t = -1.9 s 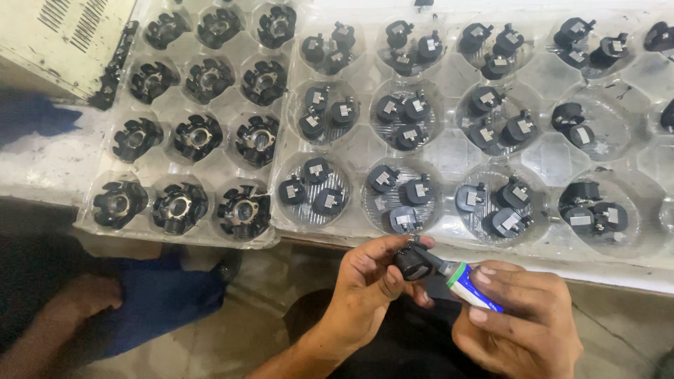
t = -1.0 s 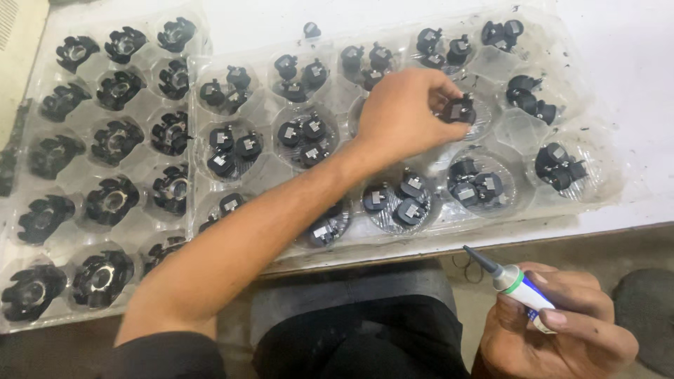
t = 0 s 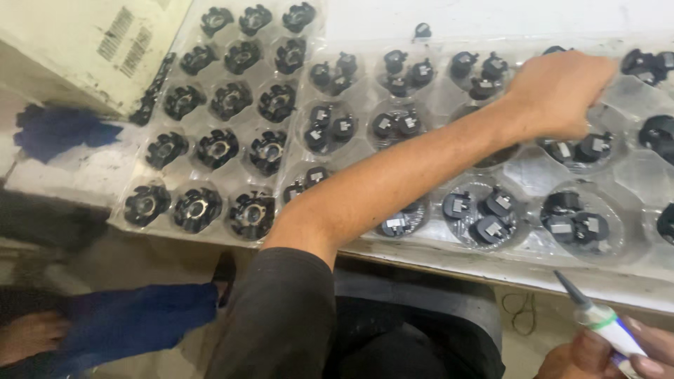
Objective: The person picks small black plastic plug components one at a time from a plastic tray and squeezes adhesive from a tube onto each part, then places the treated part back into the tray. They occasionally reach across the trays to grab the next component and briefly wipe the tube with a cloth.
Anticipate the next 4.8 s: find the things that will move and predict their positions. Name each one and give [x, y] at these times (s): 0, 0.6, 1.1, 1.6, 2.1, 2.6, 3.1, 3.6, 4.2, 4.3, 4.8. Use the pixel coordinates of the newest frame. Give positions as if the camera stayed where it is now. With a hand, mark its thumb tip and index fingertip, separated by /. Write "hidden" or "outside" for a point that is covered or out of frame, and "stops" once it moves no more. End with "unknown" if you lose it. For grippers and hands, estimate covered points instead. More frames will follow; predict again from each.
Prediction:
white and blue adhesive tube: [611, 331] [483, 304] [430, 298] [439, 312] [445, 313] [448, 308] [448, 308] [441, 307] [574, 360] [592, 368] [610, 365]
small black plug component: hidden [383, 231] [360, 255] [364, 262] [360, 262] [362, 260] [374, 273] [374, 275] [439, 225] [498, 188] hidden
left hand: [582, 113]/[594, 93] [371, 239]/[392, 212] [375, 275]/[362, 238] [379, 287]/[371, 247] [379, 287]/[369, 245] [383, 284]/[374, 243] [376, 297]/[395, 262] [364, 295]/[388, 267] [432, 257]/[434, 209] [481, 215]/[493, 171] [550, 106]/[558, 105]
right hand: [573, 304]/[620, 327] [475, 308]/[515, 322] [423, 304]/[452, 312] [434, 323]/[446, 328] [438, 324]/[449, 326] [445, 314]/[454, 322] [434, 312]/[461, 326] [432, 319]/[450, 325] [541, 337]/outside [565, 348]/outside [583, 346]/outside

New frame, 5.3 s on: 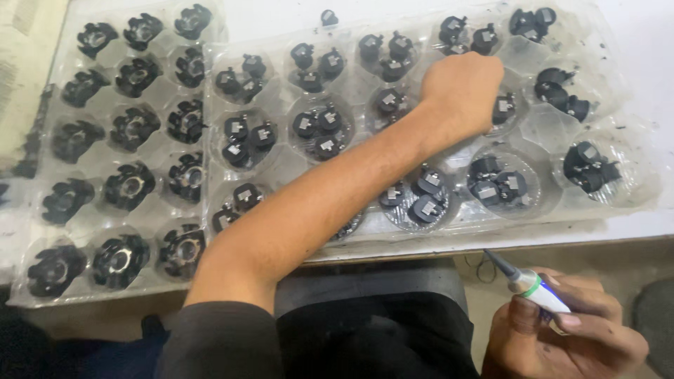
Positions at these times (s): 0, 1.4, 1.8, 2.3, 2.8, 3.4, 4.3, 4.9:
white and blue adhesive tube: [538, 293] [433, 292] [436, 295] [439, 300] [447, 284] [440, 295] [530, 308] [535, 303]
small black plug component: hidden [361, 258] [362, 261] [360, 260] [359, 271] [366, 276] [397, 219] [437, 160]
left hand: [478, 113]/[479, 95] [369, 277]/[357, 235] [371, 282]/[360, 237] [371, 282]/[358, 238] [366, 291]/[368, 248] [361, 294]/[371, 259] [399, 249]/[398, 201] [480, 128]/[453, 90]
right hand: [524, 286]/[560, 310] [423, 301]/[441, 309] [425, 303]/[443, 312] [427, 310]/[443, 317] [426, 296]/[456, 299] [419, 318]/[447, 314] [504, 285]/[553, 310] [515, 296]/[573, 324]

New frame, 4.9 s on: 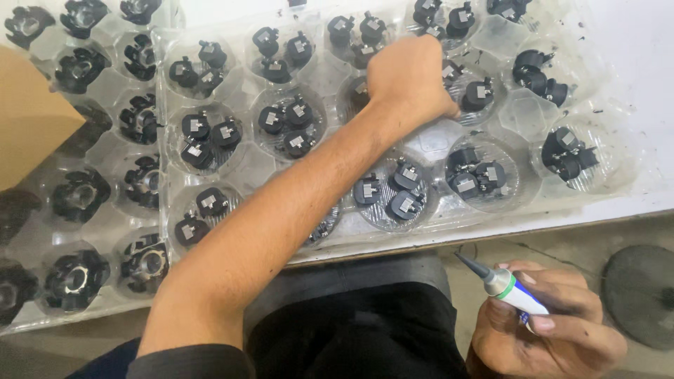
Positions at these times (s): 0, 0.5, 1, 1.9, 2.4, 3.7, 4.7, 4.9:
white and blue adhesive tube: [515, 293] [517, 277] [563, 302] [434, 285] [425, 287] [421, 282] [422, 279] [418, 278]
small black plug component: [411, 149] [441, 100] stops
small black plug component: [490, 176] [490, 176] [430, 202] [332, 245] [334, 253] [335, 253] [349, 266] [345, 266]
left hand: [457, 112]/[428, 72] [428, 167]/[416, 147] [500, 172]/[509, 167] [358, 261]/[335, 216] [343, 267]/[324, 228] [344, 276]/[332, 227] [344, 285]/[349, 246] [336, 282]/[352, 242]
right hand: [495, 286]/[552, 312] [503, 272]/[552, 295] [553, 297]/[590, 320] [413, 288]/[457, 296] [404, 288]/[439, 302] [412, 291]/[432, 304] [406, 285]/[434, 301] [405, 284]/[428, 301]

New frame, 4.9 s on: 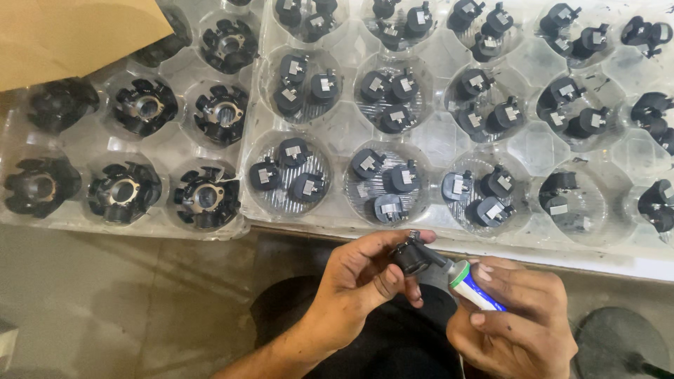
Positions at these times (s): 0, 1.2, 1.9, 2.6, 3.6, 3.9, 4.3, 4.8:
white and blue adhesive tube: [472, 287] [642, 343] [633, 344] [527, 311] [494, 306] [496, 308] [498, 313] [506, 309]
small black plug component: [411, 257] [583, 218] [597, 221] stops
small black plug component: [558, 183] hidden hidden [439, 243] [431, 247] [430, 246] [432, 250] [446, 272]
left hand: [398, 270]/[417, 235] [557, 225]/[564, 198] [539, 175]/[599, 153] [446, 258]/[447, 223] [431, 271]/[442, 221] [431, 272]/[438, 219] [443, 275]/[440, 224] [441, 293]/[447, 250]
right hand: [452, 290]/[483, 313] [626, 328]/[660, 375] [625, 336]/[648, 371] [509, 308]/[567, 334] [469, 312]/[509, 330] [471, 311]/[508, 334] [463, 323]/[510, 337] [466, 329]/[517, 339]

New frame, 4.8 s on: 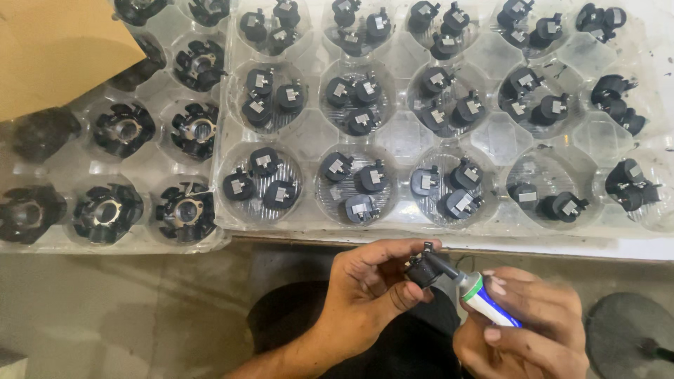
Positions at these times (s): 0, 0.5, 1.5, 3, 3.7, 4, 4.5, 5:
white and blue adhesive tube: [487, 301] [483, 297] [640, 361] [551, 306] [482, 296] [478, 298] stops
small black plug component: [424, 268] [417, 264] hidden [555, 167] stops
small black plug component: [524, 195] [524, 195] [524, 195] [433, 233] [412, 243] [414, 246] [412, 243] [407, 239]
left hand: [420, 289]/[424, 246] [406, 282]/[420, 246] [532, 156]/[541, 150] [468, 245]/[464, 211] [407, 260]/[417, 219] [406, 266]/[419, 221] [405, 265]/[418, 217] [415, 266]/[418, 214]
right hand: [451, 324]/[498, 330] [451, 317]/[499, 325] [634, 345]/[634, 349] [532, 301]/[577, 327] [465, 290]/[505, 314] [463, 300]/[495, 323] [462, 305]/[493, 325] [464, 304]/[489, 327]

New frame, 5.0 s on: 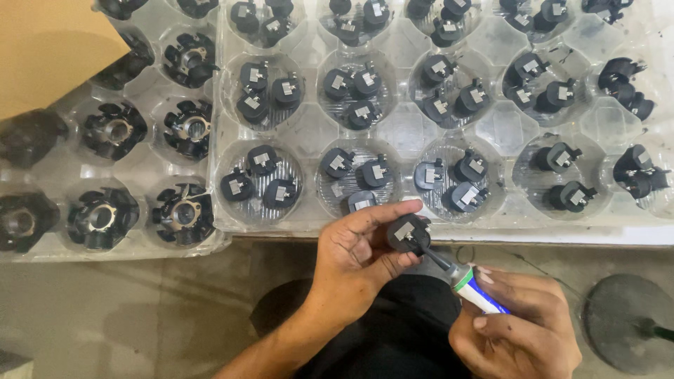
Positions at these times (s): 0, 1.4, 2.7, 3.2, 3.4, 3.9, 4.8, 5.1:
white and blue adhesive tube: [477, 292] [582, 303] outside outside [618, 316] [499, 305] [482, 312] [482, 312]
small black plug component: [408, 234] [417, 223] hidden hidden hidden [538, 179] stops
small black plug component: [656, 181] [656, 181] hidden [673, 177] [508, 204] [411, 247] [410, 255] [409, 254]
left hand: [417, 260]/[418, 207] [422, 243]/[421, 194] [638, 169]/[645, 167] outside [534, 235]/[537, 192] [417, 260]/[417, 228] [410, 279]/[418, 234] [408, 281]/[414, 234]
right hand: [466, 296]/[492, 319] [555, 272]/[585, 302] outside outside [601, 306]/[635, 340] [483, 297]/[530, 323] [462, 313]/[493, 338] [468, 304]/[499, 339]

